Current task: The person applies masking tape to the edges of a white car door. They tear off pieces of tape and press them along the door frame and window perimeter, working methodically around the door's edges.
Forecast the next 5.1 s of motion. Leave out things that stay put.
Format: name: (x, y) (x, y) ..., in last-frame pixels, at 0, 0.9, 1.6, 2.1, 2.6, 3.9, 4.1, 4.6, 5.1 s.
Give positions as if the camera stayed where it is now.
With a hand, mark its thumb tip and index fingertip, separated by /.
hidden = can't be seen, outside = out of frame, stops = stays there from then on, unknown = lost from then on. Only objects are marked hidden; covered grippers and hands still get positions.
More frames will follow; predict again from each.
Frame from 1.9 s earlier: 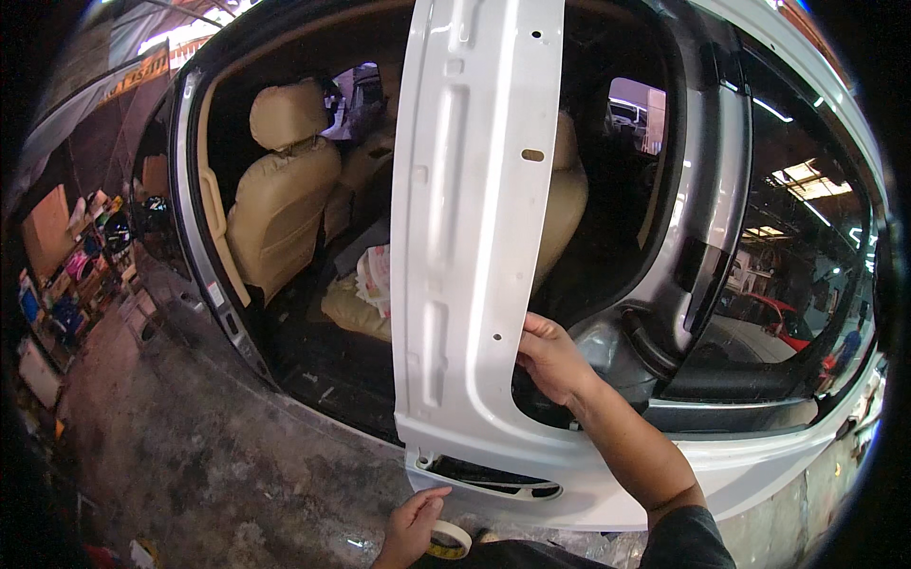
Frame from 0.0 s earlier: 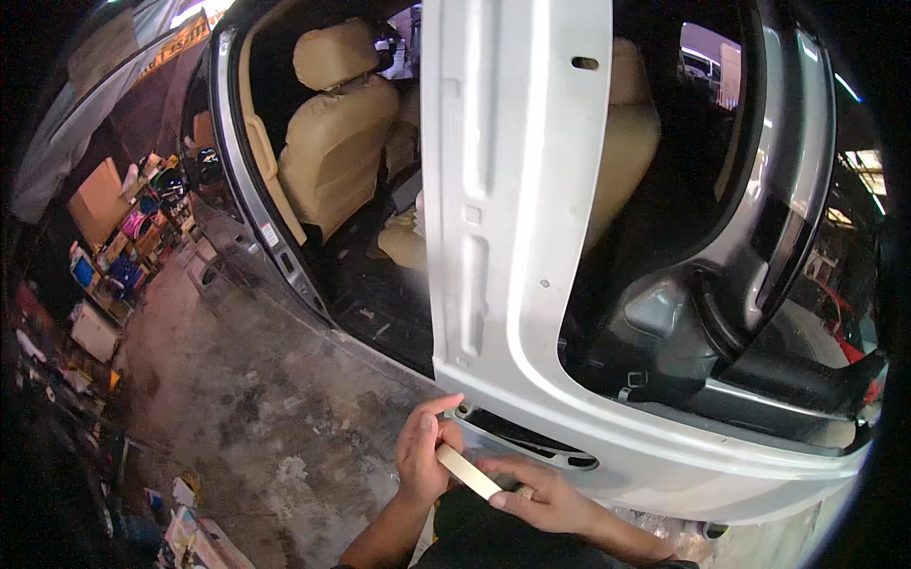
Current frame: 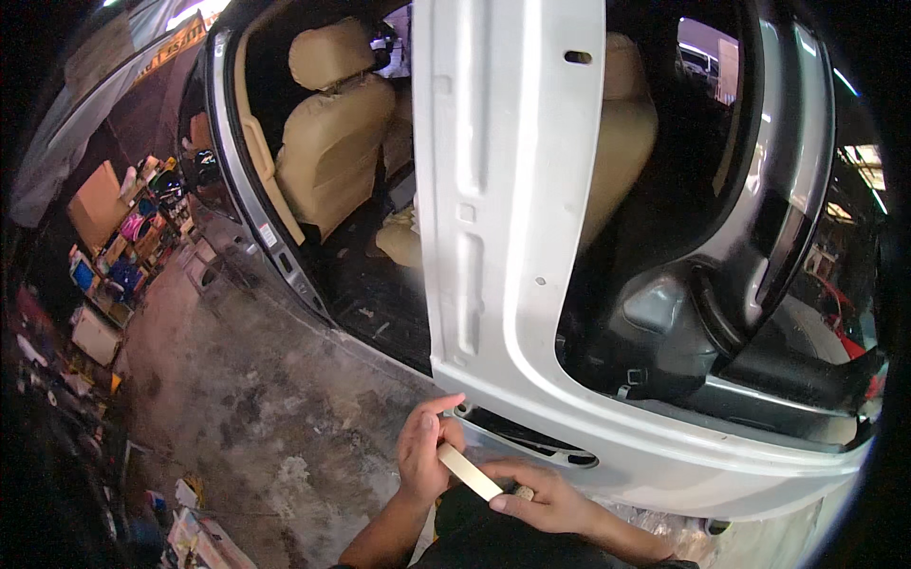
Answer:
masking tape roll: (474, 474) (540, 436) (549, 431) (535, 421) (530, 423) (493, 498) (510, 488) (516, 491) (513, 504)
torn piece of masking tape: hidden hidden hidden hidden (501, 459) (486, 373) (512, 383) (598, 336) (607, 84)
left hand: (428, 415)/(459, 398) (504, 468)/(501, 458) (505, 454)/(500, 448) (497, 462)/(491, 444) (486, 460)/(479, 459) (465, 453)/(467, 399) (501, 450)/(503, 400) (523, 472)/(499, 422) (513, 487)/(503, 438)
right hand: (494, 502)/(481, 474) (511, 484)/(519, 460) (520, 473)/(524, 453) (521, 472)/(525, 454) (516, 472)/(519, 436) (509, 432)/(517, 417) (519, 418)/(528, 407) (614, 357)/(605, 353) (617, 78)/(601, 82)

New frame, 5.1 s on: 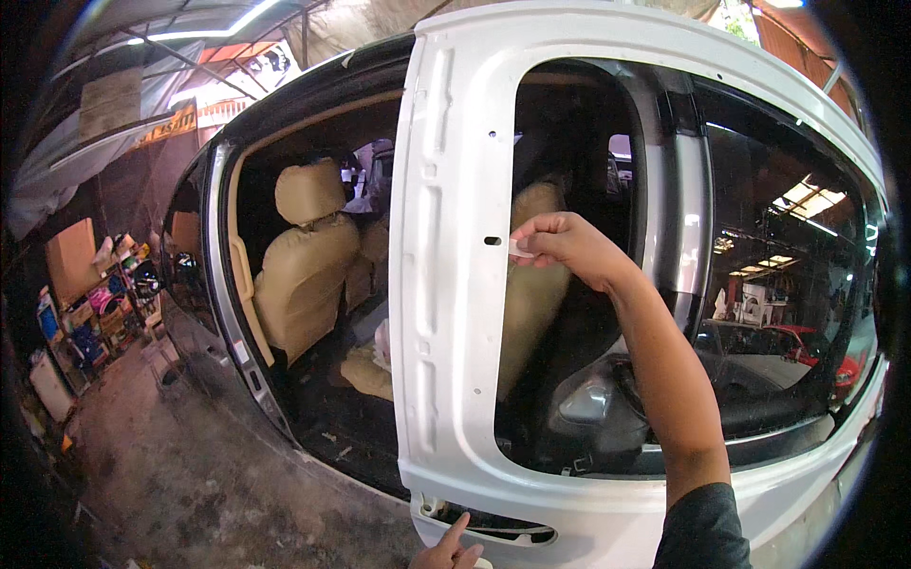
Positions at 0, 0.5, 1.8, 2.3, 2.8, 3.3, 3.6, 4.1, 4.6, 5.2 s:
torn piece of masking tape: (518, 249) (494, 241) stops
left hand: (478, 549)/(464, 514) (469, 553)/(461, 521) (470, 552)/(464, 524) (475, 553)/(471, 527) (476, 555)/(472, 530) (475, 557)/(472, 535) (477, 554)/(475, 531) (480, 553)/(479, 532) stops
right hand: (524, 244)/(514, 248) (506, 229)/(514, 220) (509, 230)/(511, 223) (539, 230)/(502, 228) (555, 228)/(518, 221) (533, 242)/(519, 228) (520, 243)/(506, 230) (528, 236)/(500, 229) (524, 247)/(507, 235) (522, 258)/(515, 253)

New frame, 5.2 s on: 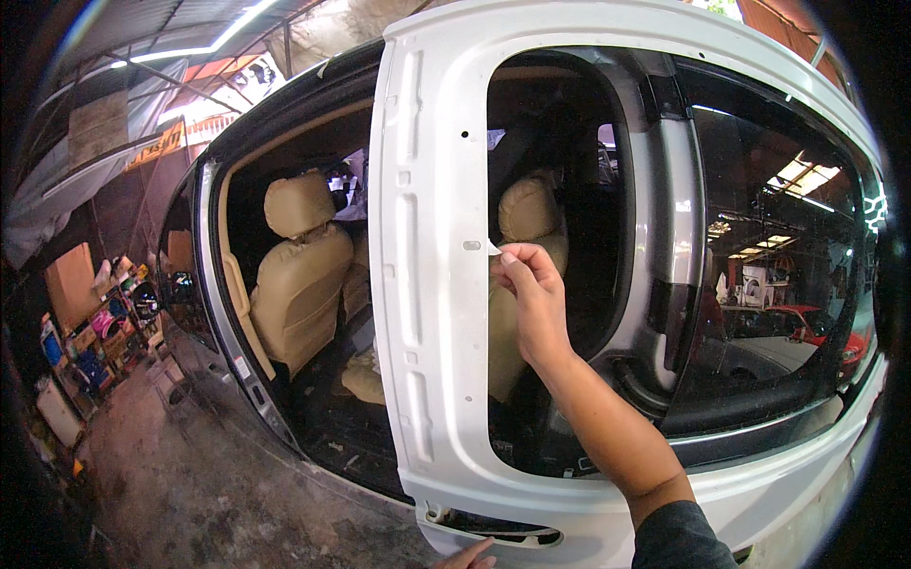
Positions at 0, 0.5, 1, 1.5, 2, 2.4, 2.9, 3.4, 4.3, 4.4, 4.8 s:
masking tape roll: hidden outside (446, 539) (398, 558) (398, 543) (418, 548) (418, 547) (439, 543) (459, 557) (457, 554) (446, 547)
left hand: (489, 560)/(487, 540) (468, 542)/(472, 522) (430, 503)/(448, 493) (401, 526)/(419, 522) (397, 510)/(413, 510) (413, 515)/(428, 513) (410, 511)/(424, 510) (421, 510)/(433, 500) (425, 553)/(423, 548) (422, 550)/(420, 544) (416, 545)/(417, 538)
right hand: (508, 260)/(500, 255) (522, 293)/(517, 266) (505, 459)/(503, 446) (520, 254)/(518, 259) (508, 252)/(488, 252) (513, 261)/(488, 258) (513, 362)/(500, 355) outside/(423, 557) (428, 565)/(440, 561) (425, 561)/(437, 559) (416, 561)/(422, 553)

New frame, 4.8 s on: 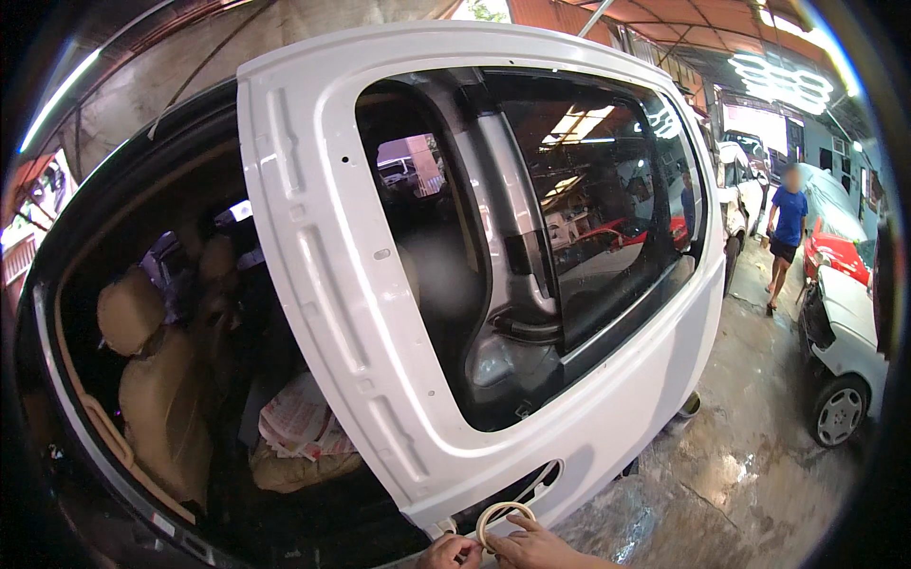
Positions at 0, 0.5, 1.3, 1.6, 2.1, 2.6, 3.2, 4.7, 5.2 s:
masking tape roll: (505, 528) (506, 515) (478, 558) (488, 550) (491, 526) (516, 527) hidden hidden hidden
torn piece of masking tape: hidden hidden (455, 474) (461, 460) (465, 434) (485, 429) (406, 212) (340, 163) (339, 162)
left hand: (482, 548)/(476, 543) (490, 541)/(482, 537) (406, 517)/(449, 484) (405, 510)/(457, 475) (420, 497)/(460, 455) (449, 495)/(486, 444) (475, 522)/(479, 489) (474, 527)/(485, 503) (471, 533)/(483, 509)
right hand: (499, 557)/(496, 548) (500, 548)/(498, 535) (500, 494)/(484, 479) (495, 468)/(477, 462) (500, 440)/(486, 437) (503, 407)/(500, 409) (414, 218)/(412, 222) (342, 168)/(333, 171) (341, 169)/(332, 173)

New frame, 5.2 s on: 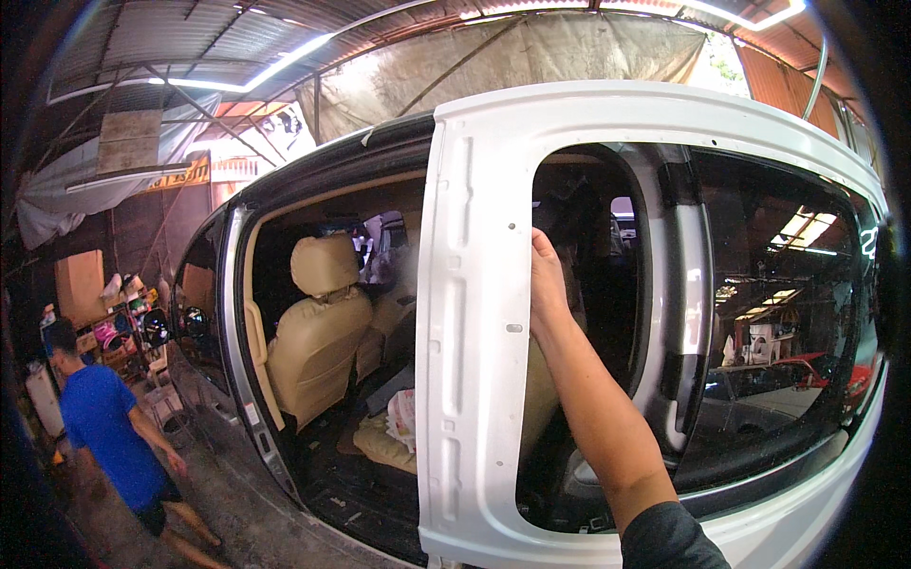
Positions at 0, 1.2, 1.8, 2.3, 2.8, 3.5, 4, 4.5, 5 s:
left hand: outside (440, 568)/(464, 564) (446, 568)/(468, 566) outside outside outside outside outside outside
right hand: (516, 233)/(509, 233) (561, 233)/(506, 229) (564, 226)/(503, 222) (581, 280)/(549, 268) outside outside outside outside outside

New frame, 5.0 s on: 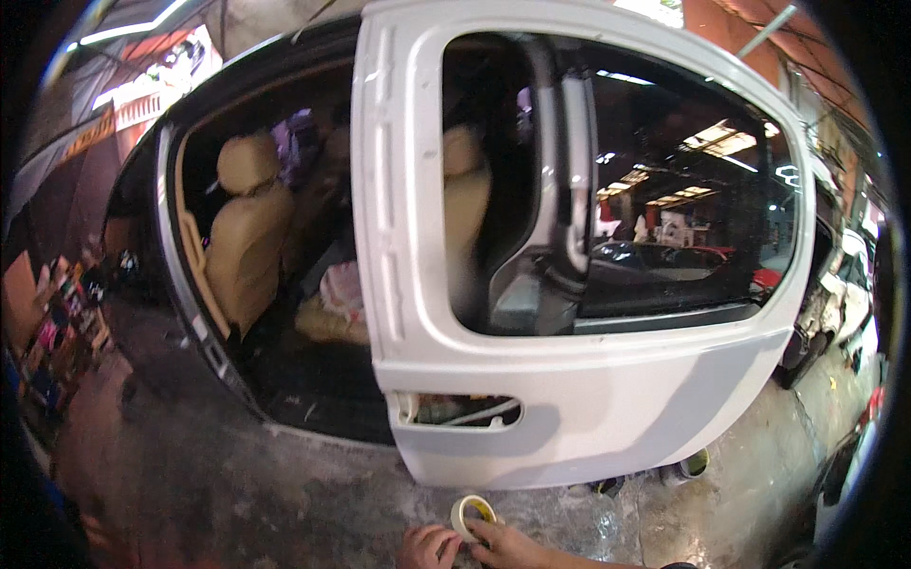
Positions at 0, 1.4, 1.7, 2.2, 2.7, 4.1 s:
masking tape roll: (473, 518) (644, 485) (692, 454) (721, 424) (717, 404) (709, 377)
torn piece of masking tape: hidden hidden hidden hidden (712, 365) (665, 205)
left hand: (457, 541)/(451, 533) (631, 502)/(624, 490) (685, 457)/(683, 452) (717, 433)/(716, 428) (704, 368)/(706, 363) (658, 212)/(656, 213)
right hand: (473, 545)/(467, 529) (630, 504)/(631, 494) (678, 478)/(680, 460) (716, 443)/(714, 440) (719, 386)/(718, 384) (708, 361)/(712, 331)

